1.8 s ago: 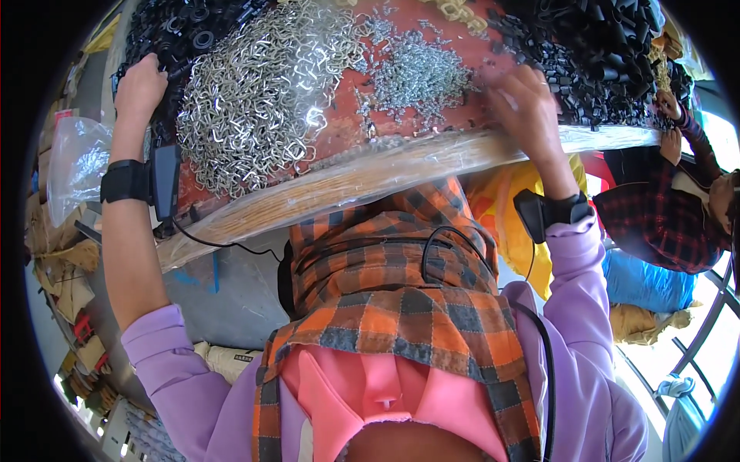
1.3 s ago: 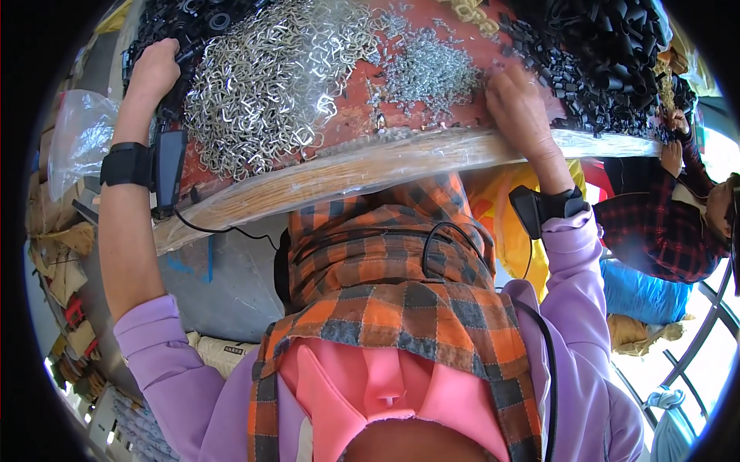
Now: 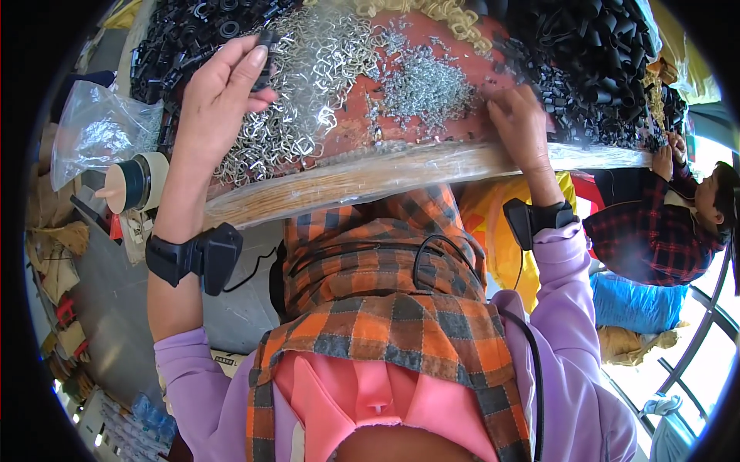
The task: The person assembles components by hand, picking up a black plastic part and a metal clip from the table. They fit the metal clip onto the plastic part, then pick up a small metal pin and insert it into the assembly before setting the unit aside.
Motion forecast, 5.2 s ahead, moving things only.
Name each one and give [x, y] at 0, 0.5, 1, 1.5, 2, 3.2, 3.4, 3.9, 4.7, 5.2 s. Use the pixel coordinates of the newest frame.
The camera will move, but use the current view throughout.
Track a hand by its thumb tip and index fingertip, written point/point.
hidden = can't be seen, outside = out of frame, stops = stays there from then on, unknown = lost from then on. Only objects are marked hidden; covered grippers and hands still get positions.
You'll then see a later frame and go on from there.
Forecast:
black plastic body: [264, 58] [346, 115] [390, 132] [387, 128] [388, 130] [396, 150] [375, 147] [293, 143] [305, 114] [321, 124]
silver metal clip: hidden hidden hidden hidden hidden hidden hidden hidden [338, 123] [351, 131]
left hand: [266, 57]/[267, 52] [347, 126]/[366, 136] [417, 145]/[411, 133] [412, 137]/[407, 143] [410, 139]/[405, 149] [393, 160]/[404, 156] [366, 160]/[380, 157] [279, 153]/[298, 147] [293, 129]/[312, 118] [308, 145]/[325, 120]
right hand: [497, 105]/[499, 103] [487, 102]/[487, 95] [449, 136]/[444, 134] [417, 152]/[415, 148] [419, 151]/[419, 142] [406, 168]/[408, 161] [386, 171]/[385, 160] [344, 115]/[342, 105] [341, 111]/[343, 117] [353, 121]/[353, 128]

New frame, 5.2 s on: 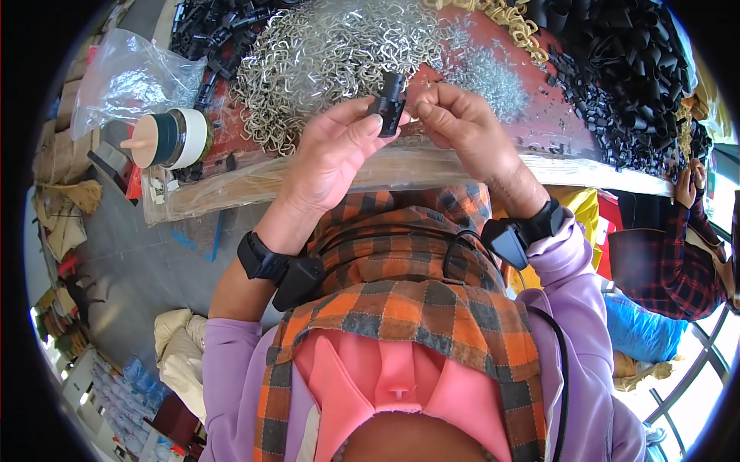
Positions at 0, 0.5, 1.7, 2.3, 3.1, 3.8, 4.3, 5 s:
black plastic body: [388, 104] [414, 103] [438, 129] [449, 143] [439, 147] [433, 122] [446, 128] [441, 133]
silver metal clip: [413, 117] [429, 124] [438, 147] hidden hidden hidden hidden hidden
beige plastic ring: hidden hidden hidden hidden [543, 106] [521, 120] [496, 137] [444, 148]
left hand: [374, 122]/[392, 101] [398, 119]/[414, 97] [416, 134]/[436, 129] [435, 147]/[447, 146] [426, 169]/[440, 129] [424, 135]/[434, 119] [439, 143]/[445, 129] [435, 146]/[440, 138]
right hand: [417, 107]/[413, 113] [440, 122]/[438, 121] [452, 146]/[460, 142] [464, 160]/[472, 159] [551, 104]/[555, 98] [551, 124]/[550, 116] [510, 123]/[501, 122] [454, 135]/[457, 132]

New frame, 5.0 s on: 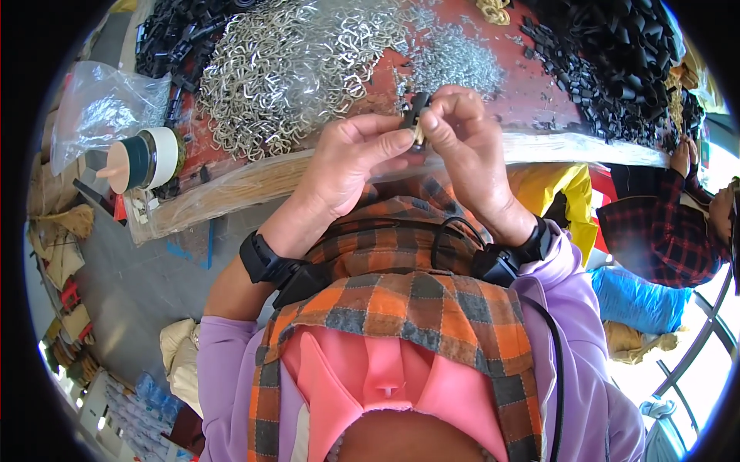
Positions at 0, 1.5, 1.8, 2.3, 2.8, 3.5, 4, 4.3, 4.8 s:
black plastic body: [414, 119] [406, 125] [410, 121] [430, 119] [446, 130] [408, 122] [435, 107] [420, 147] hidden
beige plastic ring: [419, 134] [404, 137] [412, 131] hidden hidden [398, 132] [413, 105] [418, 146] hidden
black plastic sleeve: hidden hidden hidden hidden hidden outside [508, 123] [462, 156] [449, 157]
left hand: [408, 133]/[414, 124] [398, 133]/[407, 130] [398, 125]/[409, 123] [419, 126]/[430, 124] [427, 149]/[443, 145] [399, 127]/[402, 114] [411, 103]/[419, 92] [423, 155]/[426, 141] [432, 143]/[435, 131]
right hand: [428, 119]/[431, 116] [569, 104]/[573, 96] [559, 99]/[558, 88] [442, 134]/[436, 117] [436, 166]/[438, 135] outside [535, 90]/[496, 73] [479, 130]/[446, 106] [472, 147]/[432, 103]

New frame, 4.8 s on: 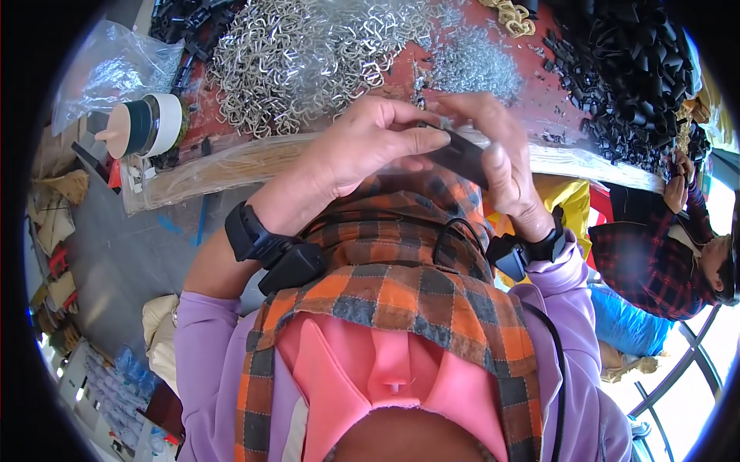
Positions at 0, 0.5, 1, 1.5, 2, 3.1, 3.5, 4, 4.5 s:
black plastic sleeve: [460, 156] [494, 175] hidden hidden hidden hidden hidden hidden hidden
left hand: [445, 140]/[447, 128] [451, 143]/[444, 115] outside outside [311, 152]/[339, 76] [390, 132]/[396, 114] [445, 109]/[440, 104] [226, 35]/[217, 24] [196, 62]/[194, 63]
right hand: [487, 148]/[448, 100] [537, 223]/[475, 125] [596, 235]/[601, 237] [520, 137]/[518, 128] [396, 106]/[383, 93] [419, 119]/[413, 96] [454, 115]/[452, 95] [465, 101]/[459, 97] [469, 105]/[463, 103]

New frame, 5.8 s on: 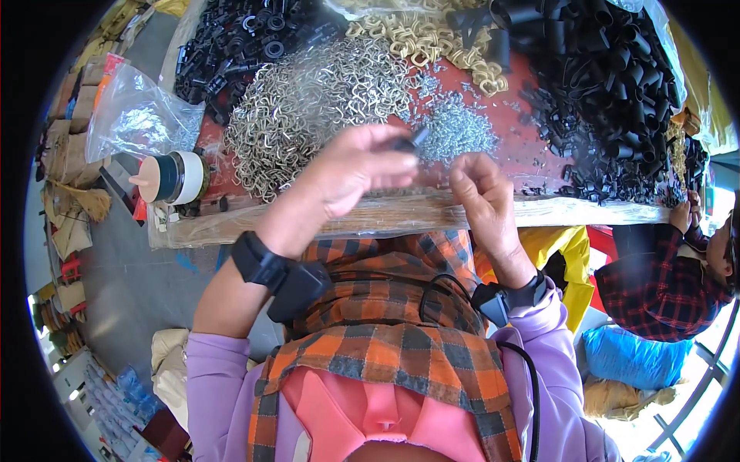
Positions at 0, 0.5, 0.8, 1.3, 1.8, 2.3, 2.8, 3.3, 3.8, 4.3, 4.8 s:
black plastic body: [405, 143] [410, 163] [412, 168] [416, 176] [405, 185] [401, 185] [336, 172] [348, 156] [380, 159] [380, 165] [383, 178]
silver metal clip: hidden hidden hidden hidden hidden hidden hidden [371, 155] [400, 169] [405, 172] hidden
left hand: [413, 162]/[416, 138] [419, 176]/[426, 166] [402, 167]/[419, 167] [403, 182]/[415, 186] [393, 192]/[406, 193] [390, 194]/[403, 195] [318, 179]/[337, 174] [331, 167]/[350, 158] [359, 170]/[379, 156] [362, 172]/[384, 162] [358, 179]/[389, 178]
right hand: [452, 174]/[449, 170] [430, 185]/[436, 180] [422, 189]/[425, 185] [419, 197]/[419, 190] [409, 207]/[410, 200] [404, 205]/[408, 201] [373, 159]/[372, 148] [373, 160]/[379, 163] [410, 167]/[405, 169] [416, 172]/[415, 175] [407, 187]/[406, 189]

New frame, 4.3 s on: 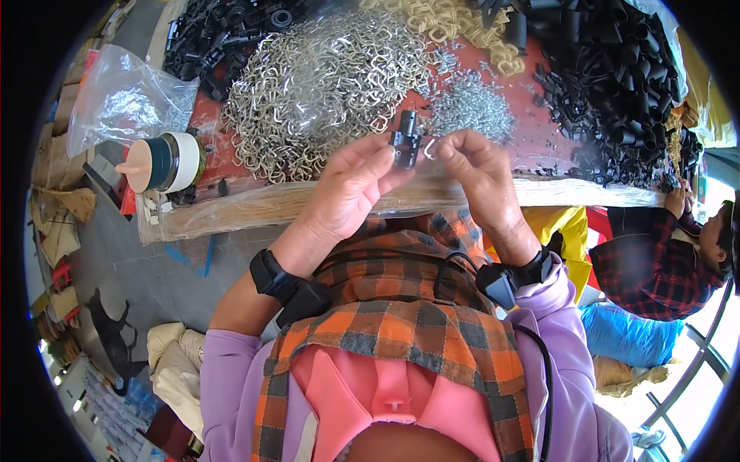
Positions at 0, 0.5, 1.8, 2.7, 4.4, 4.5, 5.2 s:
black plastic body: [406, 141] [411, 155] [428, 176] [419, 142] [420, 160] stops
beige plastic ring: hidden hidden hidden [511, 107] [419, 168] stops
left hand: [387, 148]/[409, 138] [387, 155]/[417, 155] [420, 185]/[430, 185] [410, 154]/[425, 147] [412, 167]/[422, 165] stops
right hand: [443, 150]/[439, 152] [435, 165]/[432, 167] [443, 196]/[452, 188] [517, 104]/[509, 112] [517, 138]/[520, 129] [537, 129]/[540, 121] [535, 126]/[532, 111]

